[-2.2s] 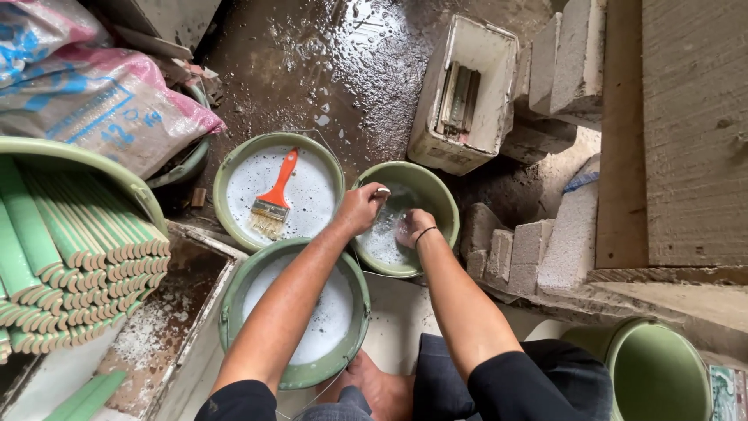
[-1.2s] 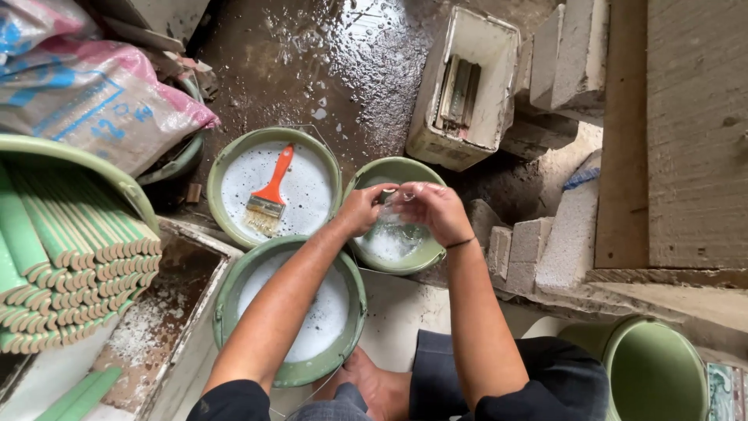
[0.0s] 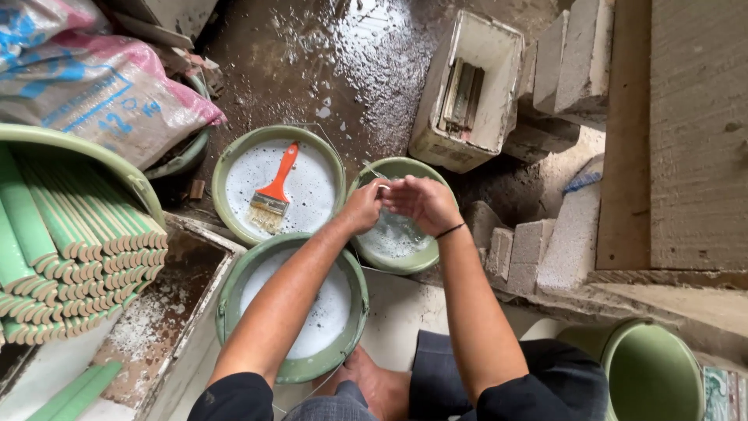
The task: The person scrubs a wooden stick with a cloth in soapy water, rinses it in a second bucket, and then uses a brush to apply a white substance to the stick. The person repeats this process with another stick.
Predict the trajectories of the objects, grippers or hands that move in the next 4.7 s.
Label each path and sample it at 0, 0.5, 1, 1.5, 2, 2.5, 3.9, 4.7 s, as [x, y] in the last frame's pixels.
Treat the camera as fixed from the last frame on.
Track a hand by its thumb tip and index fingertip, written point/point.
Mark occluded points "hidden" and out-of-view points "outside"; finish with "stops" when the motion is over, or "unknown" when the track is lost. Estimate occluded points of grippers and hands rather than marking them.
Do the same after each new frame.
narrow stick-like trim strip: [383, 193] [377, 201] [376, 197] [387, 199] [450, 189] [417, 240] [390, 237] [385, 214]
left hand: [378, 202]/[392, 184] [382, 205]/[386, 178] [379, 206]/[386, 185] [373, 207]/[389, 195] [455, 167]/[489, 150] [417, 231]/[427, 229] [366, 220]/[370, 205] [379, 198]/[379, 188]
right hand: [405, 177]/[391, 185] [405, 206]/[405, 206] [404, 190]/[404, 189] [403, 186]/[394, 183] [446, 216]/[439, 203] [391, 228]/[388, 218] [421, 257]/[419, 257] [400, 198]/[404, 194]

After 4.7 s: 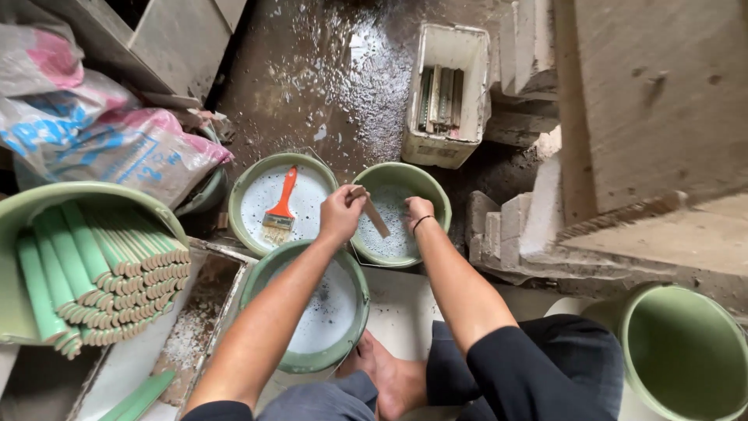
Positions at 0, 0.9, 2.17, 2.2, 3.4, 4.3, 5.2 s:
narrow stick-like trim strip: [372, 213] [377, 190] [378, 235] [383, 240] hidden hidden hidden
left hand: [363, 200]/[363, 190] [385, 172]/[394, 163] [373, 249]/[379, 241] [376, 251]/[380, 242] [48, 373]/[62, 359] [44, 350]/[21, 331] [309, 299]/[301, 298]
right hand: [402, 201]/[406, 198] [426, 172]/[419, 162] [397, 224]/[390, 215] [398, 225]/[390, 215] [402, 274]/[393, 264] [389, 286]/[378, 279] [311, 302]/[303, 297]

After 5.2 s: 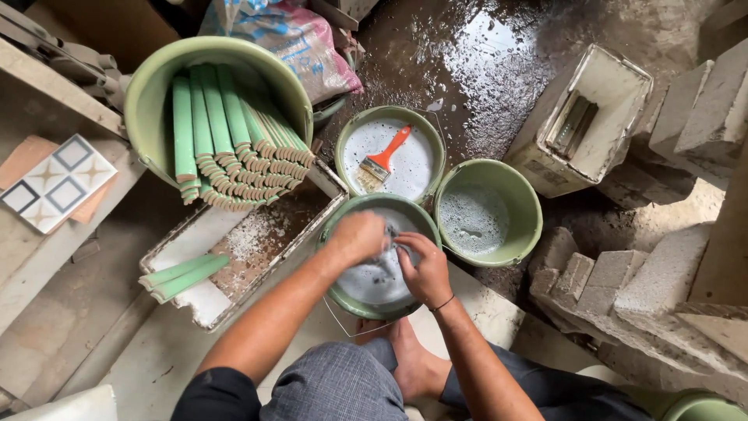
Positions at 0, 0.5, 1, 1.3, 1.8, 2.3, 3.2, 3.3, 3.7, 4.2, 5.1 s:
orange-handled paintbrush: [381, 160] [381, 160] [404, 161] [414, 158] [427, 154] [410, 153] [440, 137] [430, 137] stops
narrow stick-like trim strip: hidden hidden hidden hidden hidden [375, 123] [391, 151] [387, 150] [388, 158] stops
left hand: [386, 247]/[376, 243] [392, 149]/[387, 130] [394, 158]/[396, 161] [400, 153]/[406, 137] [418, 149]/[408, 157] [377, 126]/[382, 125] [390, 154]/[395, 149] [390, 158]/[395, 155] [387, 163]/[398, 166] [388, 167]/[402, 168] [387, 165]/[396, 171]
right hand: [399, 249]/[394, 241] [425, 194]/[420, 185] [398, 162]/[422, 152] [398, 165]/[408, 161] [415, 158]/[422, 150] [399, 160]/[402, 155] [434, 144]/[440, 136] [421, 143]/[429, 135] [426, 137]/[435, 142] [430, 133]/[436, 139] [435, 129]/[439, 134]

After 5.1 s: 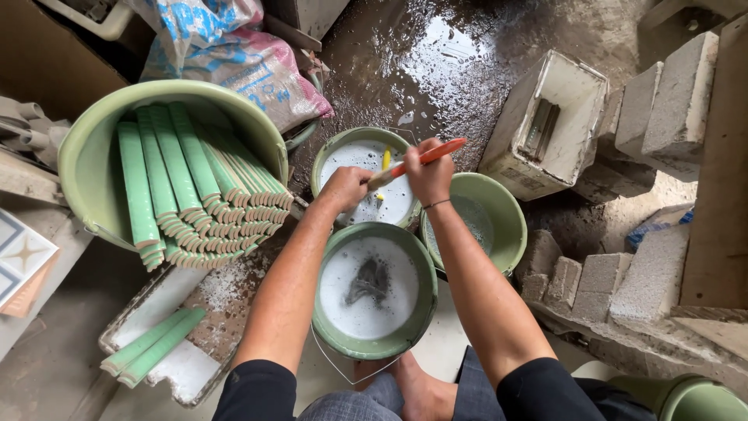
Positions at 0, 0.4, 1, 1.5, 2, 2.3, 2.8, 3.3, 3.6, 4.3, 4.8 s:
narrow stick-like trim strip: [369, 186] [368, 182] [371, 187] [366, 182] [367, 174] [361, 160] [357, 148] [367, 176] [359, 168] [359, 167] [368, 166]
left hand: [365, 193]/[375, 198] [365, 192]/[376, 193] [373, 186]/[377, 188] [369, 186]/[377, 189] [373, 168]/[376, 160] [364, 156]/[370, 146] [354, 134]/[359, 126] [368, 154]/[359, 141] [358, 145]/[350, 132] [350, 146]/[347, 134] [353, 149]/[347, 133]
right hand: [411, 151]/[416, 155] [413, 142]/[416, 150] [410, 145]/[414, 156] [409, 139]/[409, 148] [412, 144]/[409, 156] [419, 151]/[415, 154] [410, 158]/[408, 162] [424, 149]/[417, 157] [414, 162]/[412, 172] [417, 151]/[413, 162] [413, 163]/[410, 172]

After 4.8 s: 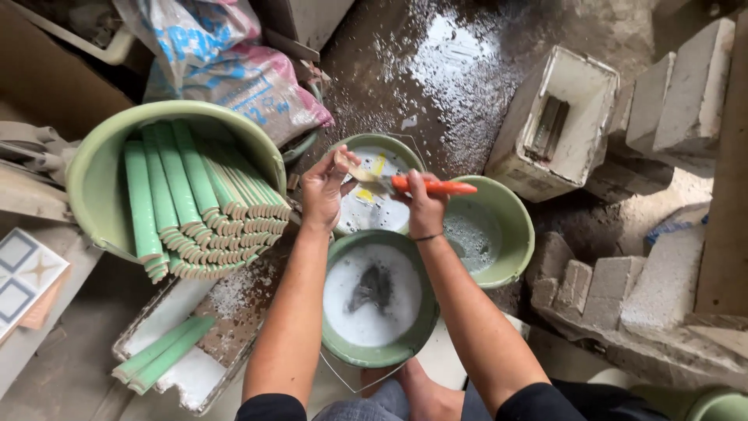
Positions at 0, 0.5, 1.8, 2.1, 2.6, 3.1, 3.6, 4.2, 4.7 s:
orange-handled paintbrush: [406, 184] [408, 165] [419, 182] [434, 190] [429, 189] [401, 183] [426, 169] [425, 187] [414, 178]
narrow stick-like trim strip: [365, 175] [373, 187] [365, 176] [364, 169] [392, 178] [364, 185] [367, 179] stops
left hand: [348, 159]/[342, 143] [369, 173]/[364, 161] [345, 169]/[340, 150] [317, 157]/[317, 141] [380, 190]/[367, 160] [364, 193]/[369, 190] [363, 187]/[367, 185] [364, 173]/[369, 170] [370, 183]/[374, 171]
right hand: [411, 170]/[408, 179] [423, 148]/[414, 158] [428, 166]/[424, 177] [436, 174]/[437, 175] [422, 179]/[420, 173] [391, 177]/[396, 188] [434, 151]/[431, 161] [435, 170]/[431, 179] [430, 163]/[425, 174]

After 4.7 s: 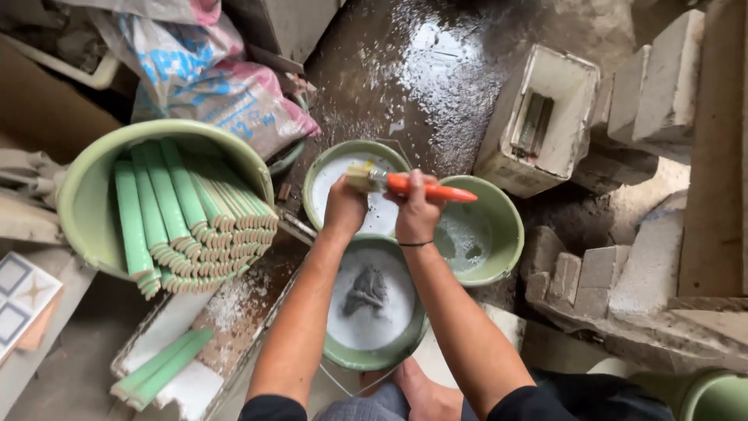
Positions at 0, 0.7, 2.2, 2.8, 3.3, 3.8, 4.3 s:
orange-handled paintbrush: [401, 184] [396, 180] [392, 202] [384, 185] [388, 184] [426, 183] [416, 156]
narrow stick-like trim strip: [354, 184] [351, 185] [337, 183] [344, 185] [344, 183] [339, 184] [357, 176]
left hand: [359, 190]/[363, 178] [331, 166]/[359, 148] [301, 160]/[338, 151] [300, 161]/[339, 152] [297, 157]/[337, 149] [307, 153]/[341, 145] [375, 167]/[386, 181]
right hand: [415, 168]/[412, 179] [411, 167]/[407, 179] [401, 187]/[399, 197] [396, 168]/[391, 179] [396, 166]/[392, 179] [435, 168]/[430, 178] [424, 133]/[426, 147]

